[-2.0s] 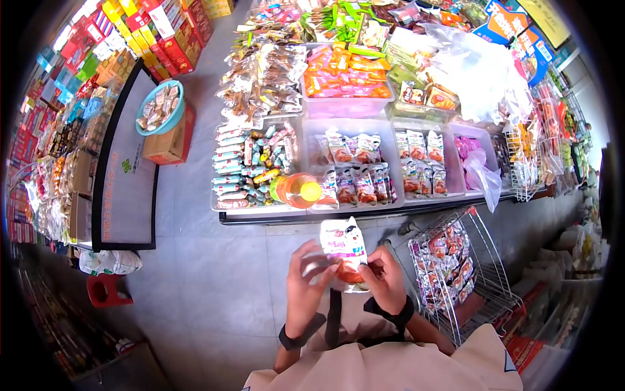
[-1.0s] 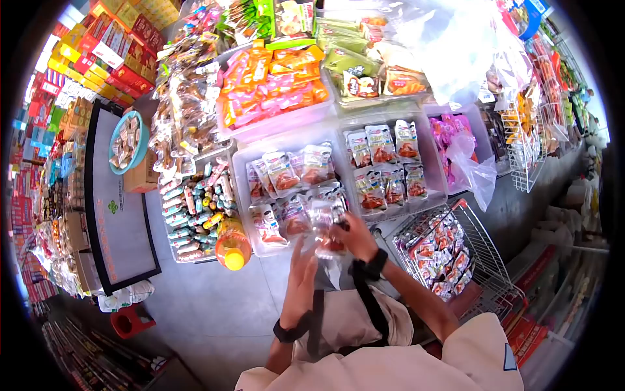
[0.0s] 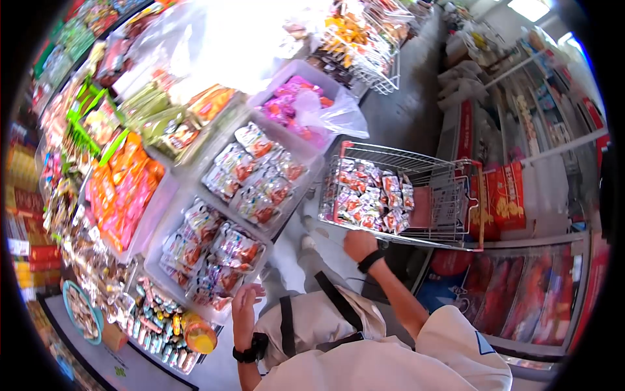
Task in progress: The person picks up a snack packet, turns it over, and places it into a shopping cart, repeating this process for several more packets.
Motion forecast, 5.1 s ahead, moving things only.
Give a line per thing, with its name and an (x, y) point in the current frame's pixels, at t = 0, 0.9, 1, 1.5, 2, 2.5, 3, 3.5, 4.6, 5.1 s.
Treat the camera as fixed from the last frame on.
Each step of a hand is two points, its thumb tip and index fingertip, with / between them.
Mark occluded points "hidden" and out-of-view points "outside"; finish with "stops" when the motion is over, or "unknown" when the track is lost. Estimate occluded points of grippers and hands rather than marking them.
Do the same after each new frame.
white and purple snack packet: hidden hidden hidden (371, 191) (258, 354) (256, 372) (250, 369) (236, 338) (237, 249) (237, 249)

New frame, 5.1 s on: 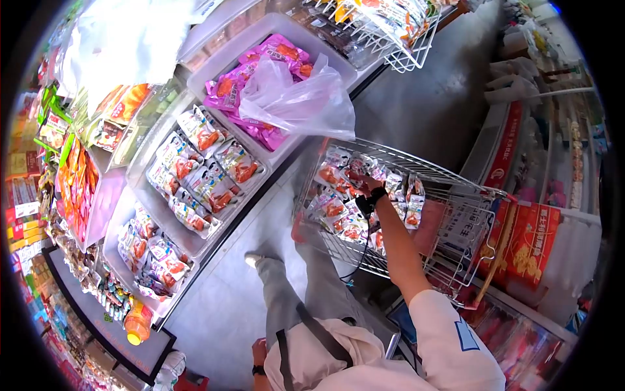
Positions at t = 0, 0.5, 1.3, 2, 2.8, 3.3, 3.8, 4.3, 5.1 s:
white and red snack packet: hidden (352, 217) (159, 340) (142, 345) (144, 329) (142, 291) (149, 292) hidden hidden
left hand: (265, 338)/(268, 336) (221, 326)/(225, 320) (158, 352)/(148, 340) (140, 350)/(149, 340) (146, 338)/(131, 324) (163, 341)/(160, 332) (169, 337)/(176, 332) (198, 325)/(205, 320) (263, 340)/(265, 331)
right hand: (359, 172)/(358, 177) (364, 231)/(367, 229) (175, 349)/(177, 342) (165, 364)/(146, 361) (153, 333)/(151, 321) (145, 292)/(150, 287) (154, 295)/(161, 293) (223, 287)/(227, 285) (341, 209)/(347, 208)

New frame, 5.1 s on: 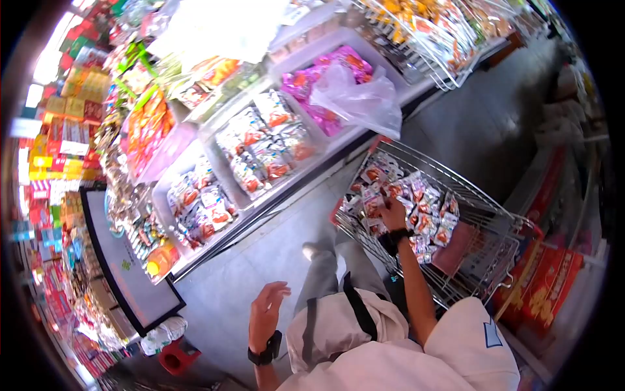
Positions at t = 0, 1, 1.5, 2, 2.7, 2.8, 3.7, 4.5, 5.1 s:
white and purple snack packet: (374, 200) (180, 269) (169, 264) (157, 269) (169, 206) (179, 199) hidden hidden hidden
left hand: (279, 291)/(283, 284) (173, 280)/(177, 274) (157, 283)/(146, 267) (157, 271)/(161, 266) (163, 270)/(160, 261) (164, 271)/(161, 264) (197, 267)/(202, 268) (267, 294)/(272, 294) (229, 261)/(236, 256)
right hand: (379, 203)/(384, 204) (190, 279)/(196, 277) (176, 279)/(177, 278) (169, 287)/(152, 271) (169, 211)/(175, 208) (176, 201)/(183, 195) (202, 237)/(210, 240) (390, 215)/(405, 208) (357, 209)/(366, 208)

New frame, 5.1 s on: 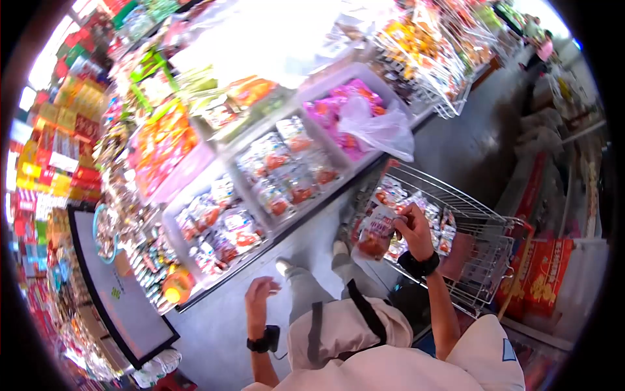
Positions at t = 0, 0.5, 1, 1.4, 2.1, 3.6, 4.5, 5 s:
white and purple snack packet: (377, 232) (204, 308) (179, 299) (172, 290) (160, 286) hidden hidden hidden
left hand: (266, 282)/(271, 277) (189, 313)/(196, 309) (176, 305)/(177, 305) (172, 309)/(169, 292) (164, 300)/(172, 288) (237, 311)/(247, 308) (318, 298)/(326, 293) (265, 337)/(258, 328)
right hand: (394, 218)/(401, 217) (196, 282)/(202, 272) (184, 315)/(189, 305) (186, 310)/(182, 298) (179, 324)/(157, 297) (340, 239)/(337, 241) (413, 211)/(412, 208) (261, 321)/(238, 297)

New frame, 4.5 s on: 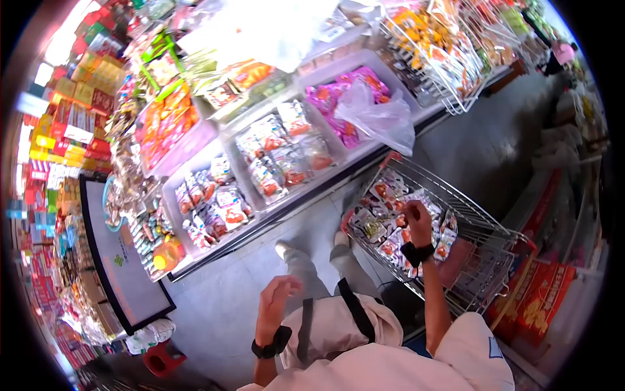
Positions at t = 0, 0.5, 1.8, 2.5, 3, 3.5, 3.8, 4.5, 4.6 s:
white and olive snack packet: hidden (233, 301) (155, 270) (178, 217) (267, 133) (262, 137) stops
left hand: (287, 283)/(296, 279) (226, 312)/(221, 301) (153, 276)/(158, 268) (159, 240)/(176, 226) (184, 212)/(210, 214) (209, 217)/(224, 225) (245, 244)/(254, 249) (274, 268)/(278, 270) (277, 266)/(282, 267)
right hand: (405, 208)/(405, 205) (215, 293)/(201, 268) (166, 294)/(150, 281) (184, 242)/(182, 218) (271, 131)/(276, 126) (344, 183)/(345, 181) (410, 239)/(402, 240) (402, 197)/(398, 196) (397, 199)/(394, 200)

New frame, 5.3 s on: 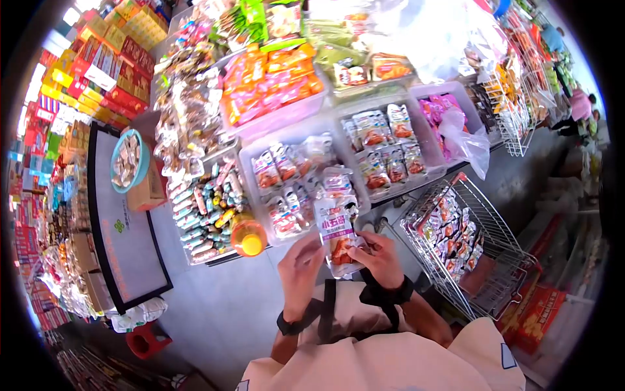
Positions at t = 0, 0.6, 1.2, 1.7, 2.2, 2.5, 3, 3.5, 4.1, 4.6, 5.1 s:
white and purple snack packet: (339, 236) (274, 239) (263, 246) (293, 180) hidden hidden hidden hidden hidden hidden hidden
white and purple snack packet: hidden hidden hidden hidden hidden hidden hidden (463, 201) (408, 231) (290, 253) (246, 249)
left hand: (320, 249)/(315, 232) (264, 258)/(257, 236) (253, 256)/(263, 260) (233, 268)/(266, 265) (237, 275)/(271, 283) (296, 268)/(313, 277) (372, 263)/(377, 268) (408, 252)/(410, 254) (393, 250)/(399, 252) (274, 276)/(279, 274) (236, 260)/(244, 256)
right hand: (350, 249)/(347, 236) (290, 259)/(288, 238) (267, 286)/(262, 259) (289, 182)/(290, 176) (268, 168)/(270, 170) (400, 221)/(395, 220) (447, 217)/(443, 217) (467, 208)/(465, 207) (423, 236)/(429, 243) (302, 268)/(308, 265) (270, 289)/(251, 278)

